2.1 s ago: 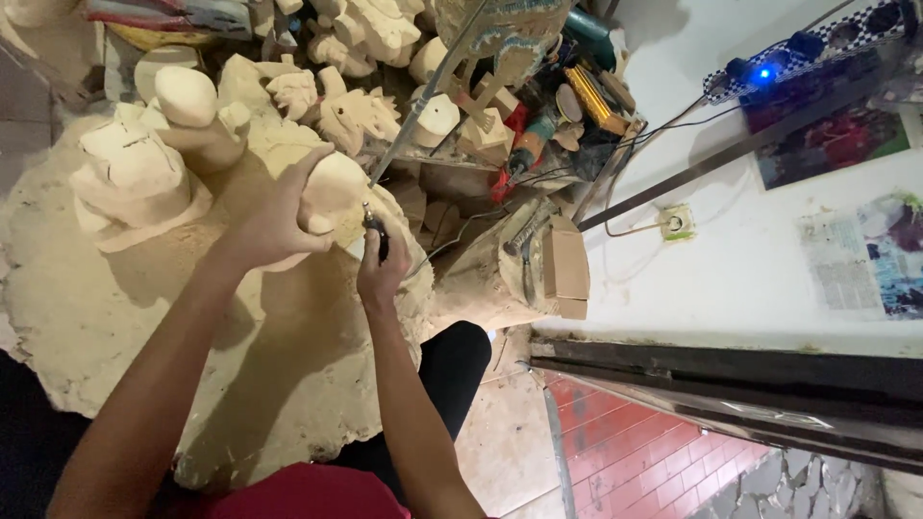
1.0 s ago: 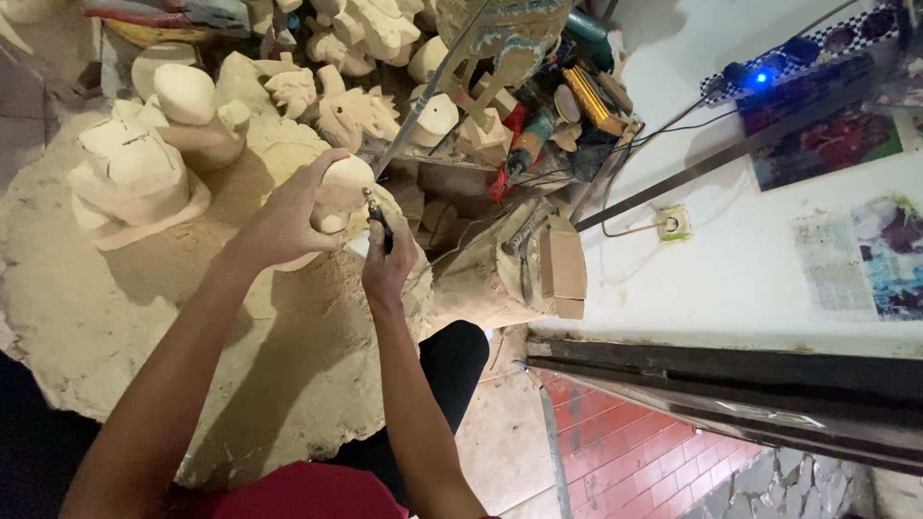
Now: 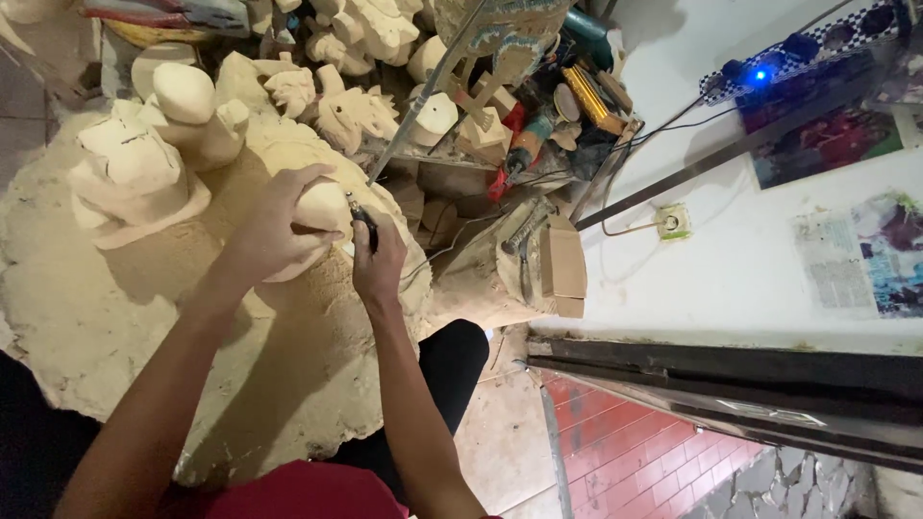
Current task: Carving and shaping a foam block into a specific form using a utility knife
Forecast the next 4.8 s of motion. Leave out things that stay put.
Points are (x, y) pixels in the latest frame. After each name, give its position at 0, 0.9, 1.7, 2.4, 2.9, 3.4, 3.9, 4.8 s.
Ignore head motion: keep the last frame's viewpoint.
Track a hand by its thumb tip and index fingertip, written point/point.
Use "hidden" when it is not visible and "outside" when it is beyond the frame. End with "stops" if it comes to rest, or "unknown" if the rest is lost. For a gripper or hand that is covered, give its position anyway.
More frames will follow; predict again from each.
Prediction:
pale carved figurine with rounded head: (312, 228) (323, 198) (320, 193) (314, 190) (311, 188) (308, 190) (302, 184) (305, 175)
left hand: (339, 241)/(332, 164) (342, 225)/(327, 152) (342, 224)/(324, 147) (339, 204)/(314, 140) (336, 205)/(313, 142) (336, 211)/(314, 141) (325, 179)/(289, 119) (334, 140)/(313, 111)
right hand: (362, 218)/(363, 211) (369, 204)/(360, 210) (360, 206)/(351, 220) (352, 221)/(360, 210) (348, 215)/(357, 205) (352, 218)/(366, 212) (348, 221)/(358, 211) (340, 222)/(350, 211)

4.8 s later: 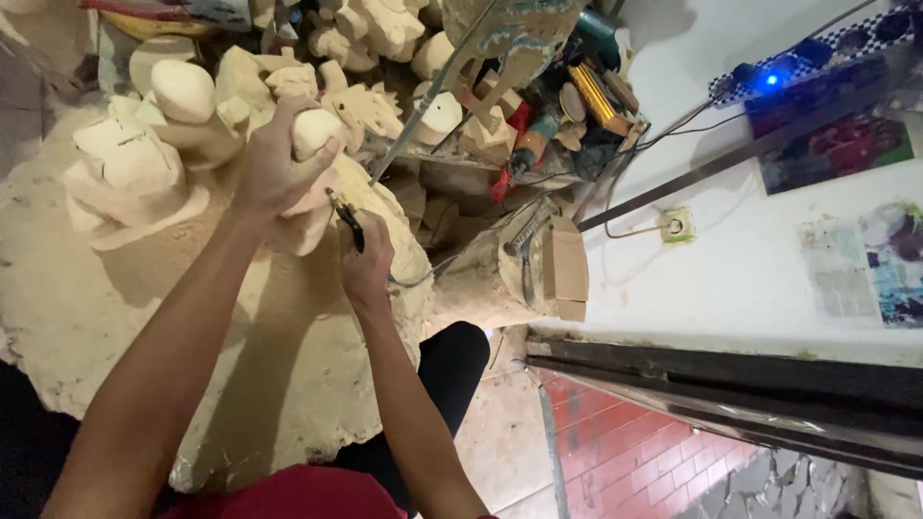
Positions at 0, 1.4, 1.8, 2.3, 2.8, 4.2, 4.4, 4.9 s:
right hand: (341, 223)/(352, 212) (343, 231)/(346, 214) (349, 225)/(356, 213) (348, 226)/(353, 212) (351, 215)/(362, 207) stops

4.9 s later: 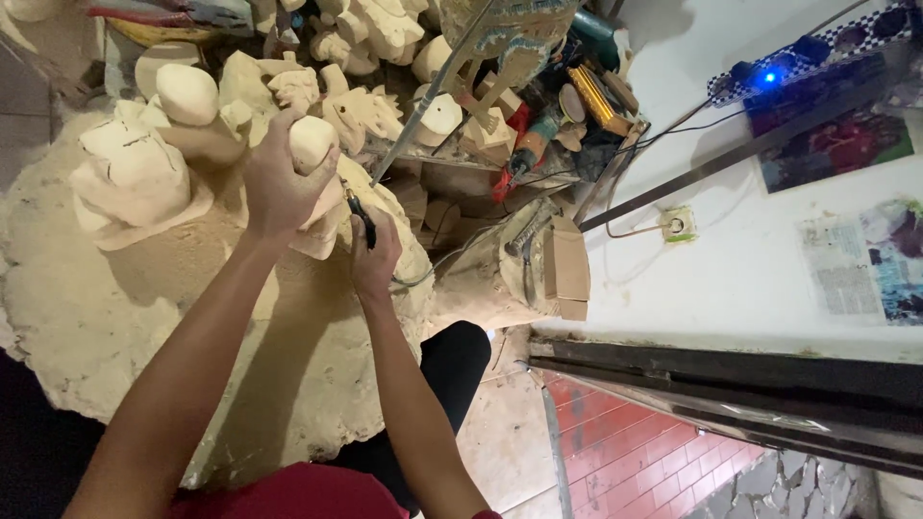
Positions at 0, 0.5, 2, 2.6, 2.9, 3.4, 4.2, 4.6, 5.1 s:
black corded rotary carving tool: (362, 218) (354, 223) (359, 232) (362, 228) (363, 229) (359, 239) (360, 236) stops
left hand: (339, 151)/(305, 113) (333, 145)/(297, 105) (326, 152)/(301, 108) (323, 157)/(304, 110) (322, 158)/(303, 110) (323, 156)/(302, 110) (324, 164)/(302, 111) stops
right hand: (356, 213)/(364, 203) (348, 221)/(358, 211) (342, 225)/(342, 217) (350, 221)/(346, 221) (349, 221)/(348, 220) (342, 235)/(340, 231) (345, 224)/(345, 233) stops

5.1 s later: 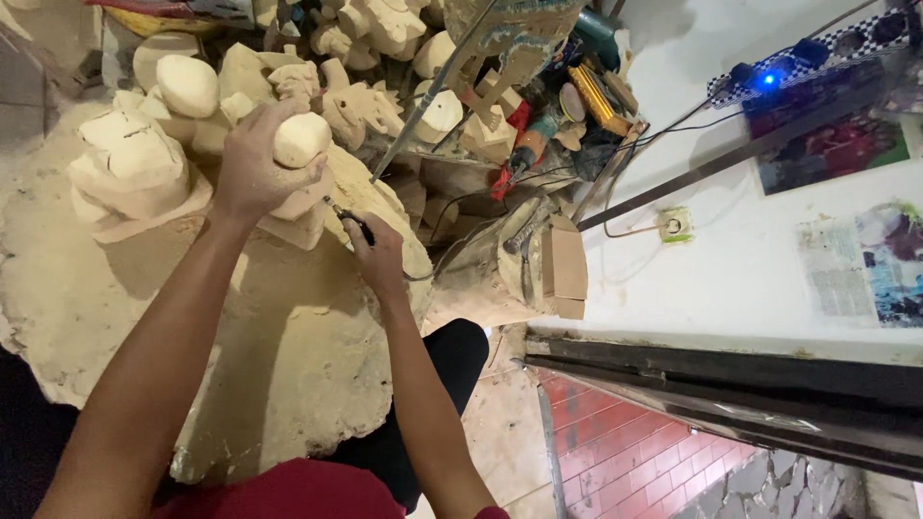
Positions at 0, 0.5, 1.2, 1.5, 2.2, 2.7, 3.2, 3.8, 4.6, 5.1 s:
left hand: (327, 159)/(304, 104) (325, 160)/(302, 105) (323, 159)/(302, 104) (326, 160)/(302, 105) (322, 164)/(303, 104) (334, 159)/(302, 101) (335, 164)/(300, 106) (331, 152)/(298, 111) (317, 135)/(277, 99) (319, 132)/(281, 102)
right hand: (346, 215)/(347, 224) (344, 217)/(345, 226) (337, 234)/(338, 230) (336, 231)/(343, 241) (338, 228)/(350, 242) (340, 225)/(350, 227) (363, 214)/(368, 210) (352, 210)/(358, 205) (350, 213)/(357, 226) (344, 218)/(350, 227)

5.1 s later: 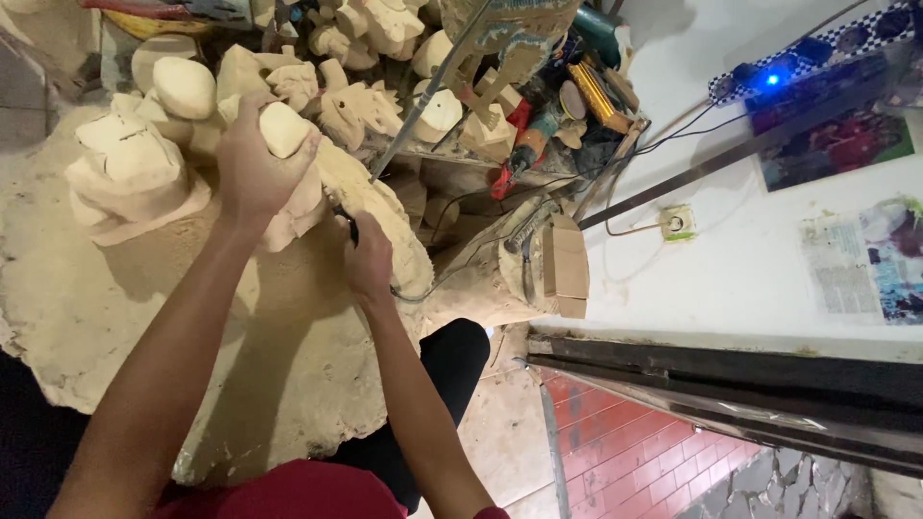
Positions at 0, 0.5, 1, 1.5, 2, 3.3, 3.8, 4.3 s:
left hand: (316, 134)/(277, 104) (311, 131)/(276, 103) (314, 134)/(277, 106) (327, 162)/(291, 120) (329, 165)/(301, 116) (331, 157)/(299, 107) (328, 152)/(295, 104) (321, 145)/(291, 101)
right hand: (342, 219)/(349, 229) (348, 218)/(354, 225) (350, 219)/(351, 212) (342, 210)/(352, 209) (351, 215)/(355, 214) (346, 209)/(350, 230) (344, 214)/(348, 217) (344, 221)/(351, 217)

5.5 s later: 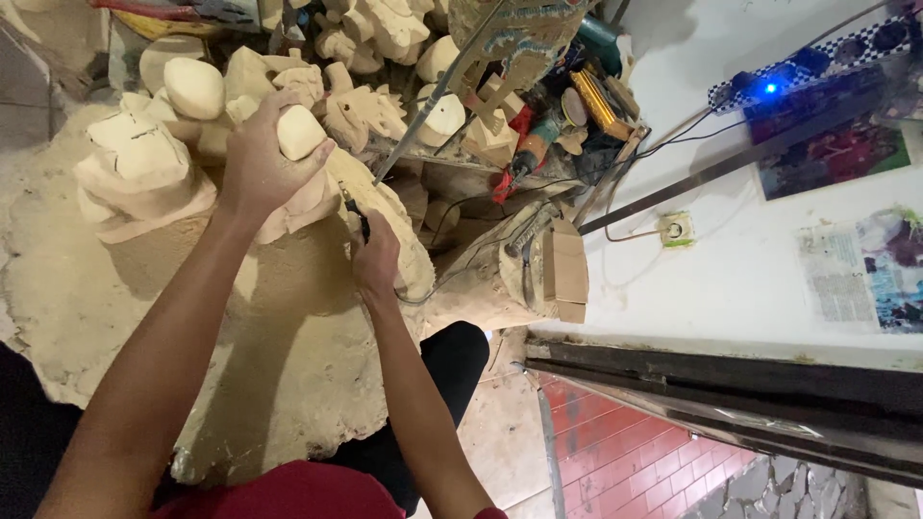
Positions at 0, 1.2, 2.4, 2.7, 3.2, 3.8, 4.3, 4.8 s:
pale carved figurine with rounded head: (297, 169) (305, 182) (310, 185) (312, 179) (305, 184) (306, 180) (319, 178) (318, 176)
black corded rotary carving tool: (359, 219) (358, 221) (381, 221) (373, 217) (365, 228) (359, 225) (370, 229) (369, 228)
left hand: (330, 144)/(300, 100) (342, 171)/(315, 124) (331, 205)/(301, 134) (341, 211)/(308, 129) (333, 197)/(307, 140) (333, 190)/(306, 127) (352, 180)/(327, 121) (350, 174)/(324, 116)
right hand: (358, 222)/(356, 210) (354, 201)/(353, 209) (375, 212)/(380, 197) (370, 208)/(371, 200) (353, 213)/(359, 223) (347, 211)/(346, 210) (359, 214)/(358, 207) (361, 214)/(361, 208)

